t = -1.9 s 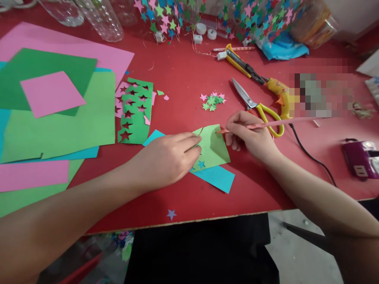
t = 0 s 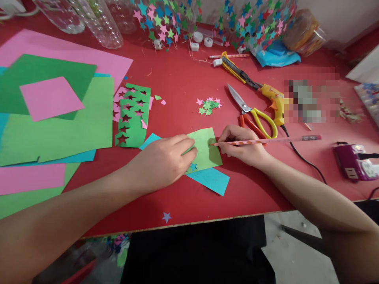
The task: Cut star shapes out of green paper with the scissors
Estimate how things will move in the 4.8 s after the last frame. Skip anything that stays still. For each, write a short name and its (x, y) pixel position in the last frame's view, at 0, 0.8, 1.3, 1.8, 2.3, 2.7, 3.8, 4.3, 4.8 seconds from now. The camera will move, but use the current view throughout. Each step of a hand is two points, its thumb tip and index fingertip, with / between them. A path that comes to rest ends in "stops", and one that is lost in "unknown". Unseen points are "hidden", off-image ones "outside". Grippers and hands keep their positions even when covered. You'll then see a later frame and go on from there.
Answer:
long pink pencil with eraser: (265, 141) (270, 141) (274, 139) (268, 145) (263, 149) (268, 149) (270, 157) (269, 139) (265, 154)
left hand: (190, 156)/(193, 155) (190, 157)/(193, 156) (190, 157)/(195, 154) (189, 157)/(194, 154) (190, 158)/(195, 155) (190, 157)/(194, 153) (190, 156)/(194, 152) (190, 158)/(196, 154) (195, 157)/(197, 149)
right hand: (219, 144)/(223, 147) (223, 142)/(227, 144) (226, 145)/(230, 147) (220, 146)/(225, 149) (216, 147)/(221, 149) (220, 144)/(226, 147) (222, 150)/(224, 153) (221, 138)/(226, 145) (216, 157)/(221, 160)

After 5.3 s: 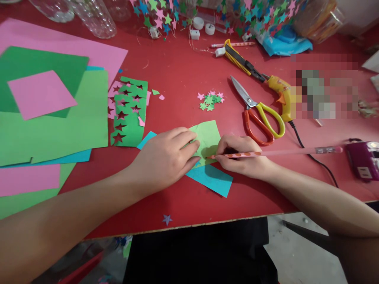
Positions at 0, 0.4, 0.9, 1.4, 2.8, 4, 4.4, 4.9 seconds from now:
long pink pencil with eraser: (272, 153) (271, 152) (279, 154) (280, 154) (280, 163) (277, 172) (275, 167) (277, 160)
right hand: (217, 156)/(223, 160) (217, 152)/(224, 154) (222, 155)/(229, 157) (225, 157)/(231, 159) (221, 156)/(229, 158) (220, 165)/(225, 167) (217, 163)/(224, 165) (218, 158)/(225, 161)

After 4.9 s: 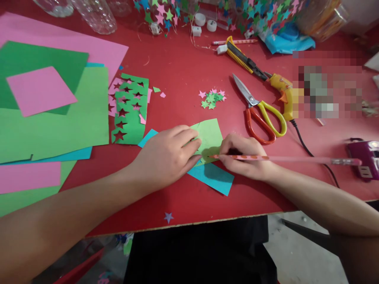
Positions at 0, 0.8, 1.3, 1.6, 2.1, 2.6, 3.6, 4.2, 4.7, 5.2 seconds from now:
long pink pencil with eraser: hidden (284, 137) (282, 138) (287, 141) (290, 136) (286, 141) (296, 149) (294, 148) (290, 153) hidden
right hand: (220, 157)/(227, 160) (230, 149)/(232, 152) (228, 143)/(232, 146) (230, 143)/(234, 146) (234, 147)/(238, 149) (230, 149)/(234, 151) (230, 146)/(235, 149) (233, 146)/(238, 149) (229, 153)/(233, 156) (230, 139)/(235, 142)

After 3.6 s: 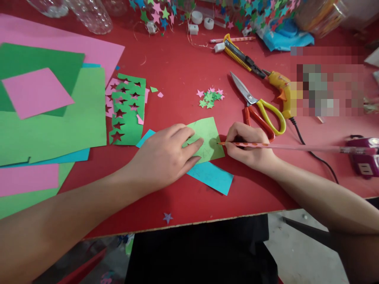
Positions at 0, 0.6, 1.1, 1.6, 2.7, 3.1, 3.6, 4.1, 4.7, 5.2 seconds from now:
long pink pencil with eraser: (291, 148) (290, 147) (286, 153) hidden (300, 82) (187, 77) hidden hidden hidden hidden
light green paper with star cutouts: (204, 138) (203, 138) (203, 138) (203, 137) (205, 139) (203, 142) (197, 148) (226, 81) (184, 96) (181, 96)
scissors with red and yellow handles: (255, 102) (255, 102) (255, 102) (255, 102) (255, 102) (255, 102) (255, 102) (255, 102) (242, 99) (244, 103)
left hand: (197, 154)/(201, 143) (197, 155)/(201, 143) (198, 155)/(201, 143) (198, 155)/(201, 144) (206, 149)/(203, 129) (199, 149)/(205, 132) (188, 136)/(197, 137) (171, 100)/(169, 98) (194, 104)/(201, 119) (195, 101)/(202, 121)
right hand: (229, 145)/(234, 148) (232, 145)/(236, 148) (228, 152)/(232, 156) (228, 139)/(233, 142) (232, 122)/(229, 118) (213, 112)/(210, 117) (230, 79)/(227, 69) (259, 87)/(254, 94) (250, 107)/(243, 101) (253, 114)/(258, 102)

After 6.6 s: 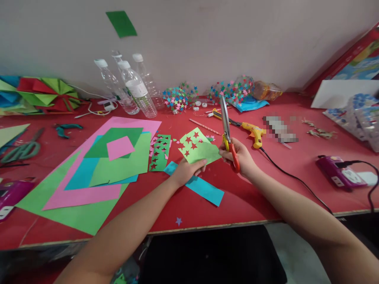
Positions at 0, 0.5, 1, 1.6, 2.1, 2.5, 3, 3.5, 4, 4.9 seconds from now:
light green paper with star cutouts: (200, 148) (198, 152) (171, 140) (166, 133) (170, 134) stops
scissors with red and yellow handles: (228, 137) (226, 142) (214, 157) (216, 159) (214, 160) (212, 160) stops
left hand: (210, 159)/(204, 172) (213, 162)/(211, 174) (192, 144)/(196, 157) (184, 146)/(189, 154) (187, 147)/(191, 157) (186, 147)/(190, 157) (184, 143)/(183, 151) (185, 142)/(183, 149) (185, 143)/(183, 153) (185, 143)/(182, 152)
right hand: (219, 153)/(225, 149) (215, 157)/(222, 153) (209, 167)/(222, 166) (210, 166)/(224, 168) (209, 168)/(226, 172) (208, 169)/(227, 171) (208, 169)/(227, 172) (208, 171)/(221, 176) stops

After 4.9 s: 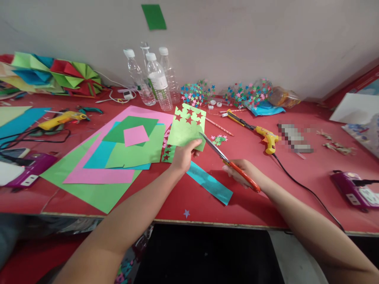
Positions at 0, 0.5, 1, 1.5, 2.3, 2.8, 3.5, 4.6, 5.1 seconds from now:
light green paper with star cutouts: (188, 129) (190, 130) (189, 131) (190, 130) (195, 129) (193, 129) (194, 132) (194, 132) (198, 128)
left hand: (201, 139)/(197, 147) (202, 141)/(199, 147) (202, 141)/(199, 148) (203, 141)/(199, 149) (200, 135)/(199, 142) (202, 137)/(203, 148) (206, 139)/(205, 155) (204, 139)/(204, 150) (209, 143)/(210, 148)
right hand: (220, 170)/(232, 176) (220, 169)/(232, 175) (220, 170)/(232, 175) (219, 168)/(233, 173) (222, 164)/(231, 172) (226, 163)/(228, 177) (222, 162)/(223, 178) (219, 163)/(229, 178) (220, 162)/(229, 174)

